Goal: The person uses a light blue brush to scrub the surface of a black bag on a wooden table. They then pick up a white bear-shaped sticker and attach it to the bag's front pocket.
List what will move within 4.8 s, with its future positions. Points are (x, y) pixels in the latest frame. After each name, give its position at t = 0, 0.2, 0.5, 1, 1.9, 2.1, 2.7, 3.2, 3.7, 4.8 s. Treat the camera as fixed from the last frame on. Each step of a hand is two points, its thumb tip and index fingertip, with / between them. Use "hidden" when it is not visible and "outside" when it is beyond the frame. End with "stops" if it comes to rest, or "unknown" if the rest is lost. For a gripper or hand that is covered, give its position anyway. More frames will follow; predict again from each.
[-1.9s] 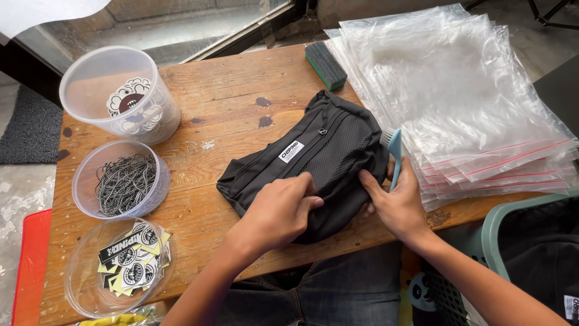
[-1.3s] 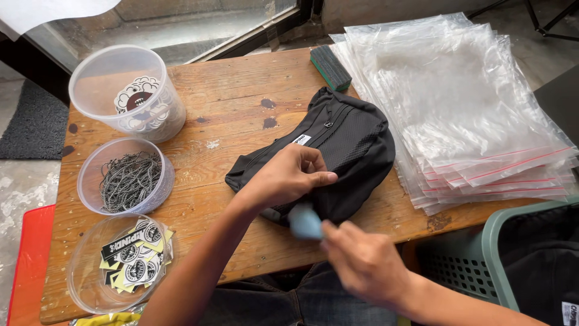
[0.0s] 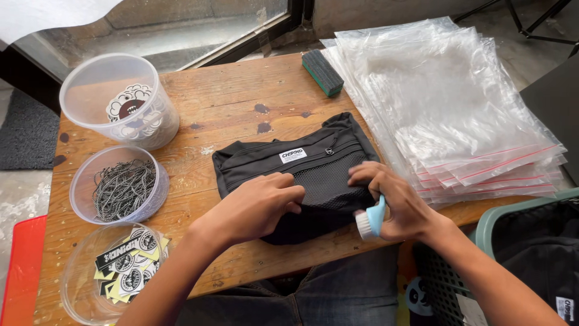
black fabric bag: (297, 177) (296, 178) (291, 182) (291, 185) (292, 178) (291, 174) (291, 174) (290, 174) (290, 172) (319, 114)
light blue brush: (374, 218) (374, 221) (362, 225) (344, 235) (353, 233) (354, 224) (349, 202) (347, 191) (352, 185) (402, 153)
left hand: (300, 206)/(293, 207) (290, 217)/(281, 205) (273, 231)/(263, 218) (268, 229)/(262, 218) (263, 220)/(265, 224) (248, 214)/(245, 212) (245, 229)/(247, 211) (279, 222)/(276, 192) (307, 237)/(309, 197) (248, 142)/(248, 119)
right hand: (353, 210)/(377, 202) (353, 202)/(377, 206) (350, 205)/(369, 202) (343, 222)/(357, 214) (360, 197)/(358, 206) (362, 194)/(364, 199) (367, 212)/(364, 193) (339, 204)/(364, 194) (349, 196)/(369, 189) (385, 161)/(384, 170)

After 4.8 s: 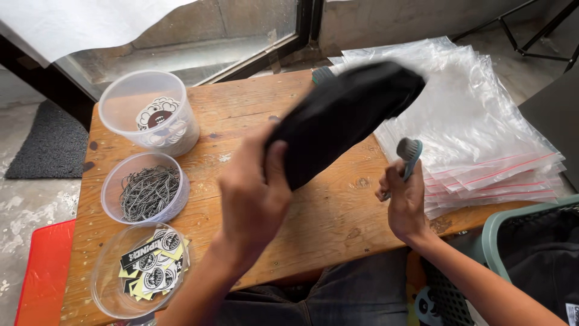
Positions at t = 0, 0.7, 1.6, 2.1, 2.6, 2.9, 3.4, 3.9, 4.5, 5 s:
black fabric bag: (339, 118) (309, 199) (303, 198) (293, 188) (297, 196) (297, 197) (298, 197) (291, 188) (294, 192) (295, 191)
light blue brush: (408, 158) (345, 173) (306, 163) (276, 224) (271, 188) (283, 185) (259, 179) (257, 201) (317, 250) (279, 221)
left hand: (278, 141)/(278, 122) (265, 196)/(247, 190) (279, 249)/(264, 210) (267, 247)/(236, 213) (266, 246)/(250, 213) (265, 247)/(256, 222) (264, 248)/(255, 223) (259, 244)/(252, 246) (261, 244)/(257, 249) (261, 244)/(257, 249)
right hand: (392, 166)/(391, 174) (341, 195)/(364, 193) (326, 172)/(314, 166) (296, 221)/(281, 223) (293, 189)/(278, 186) (303, 185)/(291, 185) (276, 181)/(265, 179) (280, 207)/(265, 201) (343, 266)/(325, 250) (283, 247)/(299, 221)

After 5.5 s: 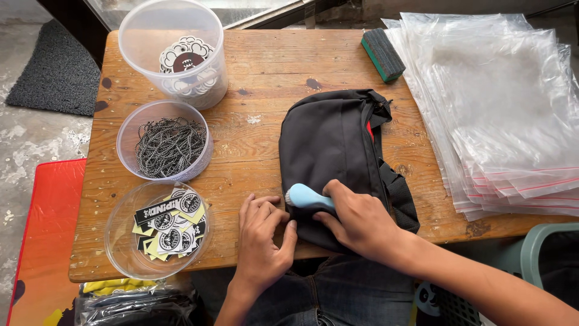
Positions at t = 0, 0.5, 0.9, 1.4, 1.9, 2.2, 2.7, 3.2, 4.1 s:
black fabric bag: (337, 168) (335, 168) (336, 169) (338, 170) (339, 170) (341, 170) (346, 186) (346, 185) (345, 193)
light blue brush: (309, 197) (322, 223) (323, 223) (355, 240) (370, 245) (373, 235) (372, 185) (346, 190) (349, 176)
left hand: (293, 223)/(289, 226) (293, 223)/(288, 228) (294, 224)/(289, 228) (295, 225)/(289, 229) (296, 225)/(289, 230) (297, 226)/(289, 231) (302, 239)/(284, 253) (308, 153)/(303, 115) (312, 156)/(317, 126)
right hand: (317, 217)/(331, 200) (342, 233)/(342, 228) (349, 239)/(338, 237) (375, 255)/(376, 245) (385, 250)/(392, 242) (385, 243)/(390, 237) (384, 199)/(388, 189) (356, 204)/(361, 194) (362, 194)/(363, 174)

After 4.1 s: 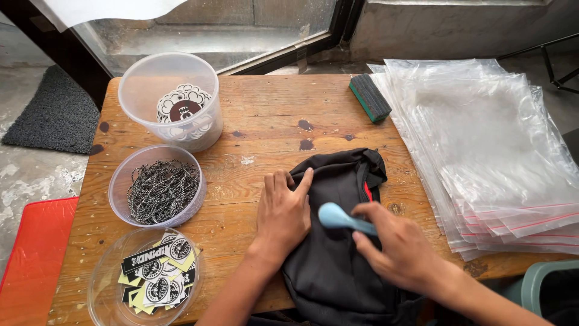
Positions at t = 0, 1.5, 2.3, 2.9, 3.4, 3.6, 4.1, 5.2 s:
black fabric bag: (339, 235) (348, 241) (349, 242) (349, 240) (349, 244) (347, 244) (350, 228) (352, 223)
light blue brush: (342, 218) (364, 148) (353, 151) (346, 160) (352, 152) (344, 157) (356, 174) (390, 202)
left hand: (305, 197)/(310, 168) (306, 199)/(311, 178) (308, 200)/(312, 178) (307, 201)/(312, 178) (307, 200)/(311, 173) (308, 201)/(310, 170) (310, 191)/(308, 157) (327, 222)/(327, 190)
right hand: (356, 237)/(356, 217) (380, 163)/(376, 153) (373, 163)/(362, 157) (358, 172)/(351, 166) (368, 167)/(363, 166) (356, 169)/(350, 163) (367, 184)/(362, 176) (408, 215)/(398, 203)

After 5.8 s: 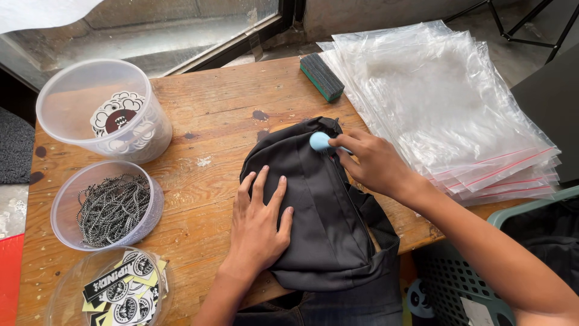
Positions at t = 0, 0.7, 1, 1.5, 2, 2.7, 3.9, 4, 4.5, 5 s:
light blue brush: (323, 142) (357, 239) (370, 234) (328, 151) (340, 183) (336, 205) (355, 236) (374, 260) (339, 182) (336, 190)
left hand: (291, 210)/(285, 179) (291, 211)/(286, 182) (292, 211)/(286, 182) (292, 210)/(287, 181) (292, 211)/(285, 182) (293, 211)/(287, 182) (292, 212)/(287, 183) (294, 214)/(287, 180) (296, 212)/(287, 183) (311, 240)/(297, 218)
right hand: (340, 153)/(333, 144) (376, 245)/(368, 243) (394, 239)/(376, 233) (343, 164)/(336, 159) (355, 200)/(351, 194) (342, 227)/(352, 206) (375, 242)/(368, 238) (388, 265)/(396, 262) (352, 193)/(347, 177) (352, 202)/(347, 190)

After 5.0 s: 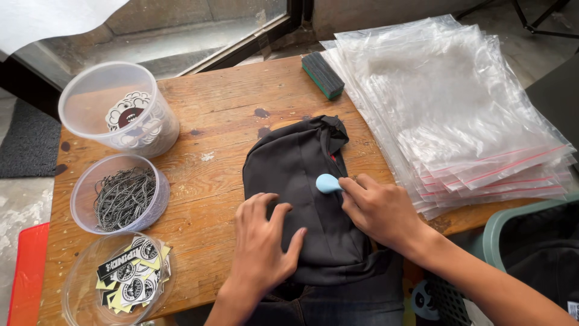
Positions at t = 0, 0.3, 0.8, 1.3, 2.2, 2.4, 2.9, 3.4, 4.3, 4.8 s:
black fabric bag: (309, 199) (305, 201) (298, 203) (289, 201) (293, 199) (294, 199) (297, 198) (301, 200) (305, 201) (301, 198)
light blue brush: (331, 184) (329, 168) (313, 116) (270, 256) (292, 236) (299, 248) (295, 240) (290, 122) (256, 201) (270, 232)
left hand: (303, 231)/(290, 210) (288, 252)/(273, 223) (282, 258)/(262, 223) (274, 266)/(229, 231) (283, 279)/(244, 221) (279, 268)/(248, 221) (280, 272)/(262, 223) (282, 249)/(260, 220) (286, 249)/(244, 220) (273, 253)/(239, 219)
right hand: (346, 196)/(341, 184) (344, 176)/(340, 166) (329, 128)/(330, 126) (284, 254)/(277, 252) (302, 243)/(300, 237) (311, 254)/(307, 247) (309, 242)/(302, 235) (309, 134)/(299, 126) (276, 202)/(267, 200) (281, 231)/(275, 228)

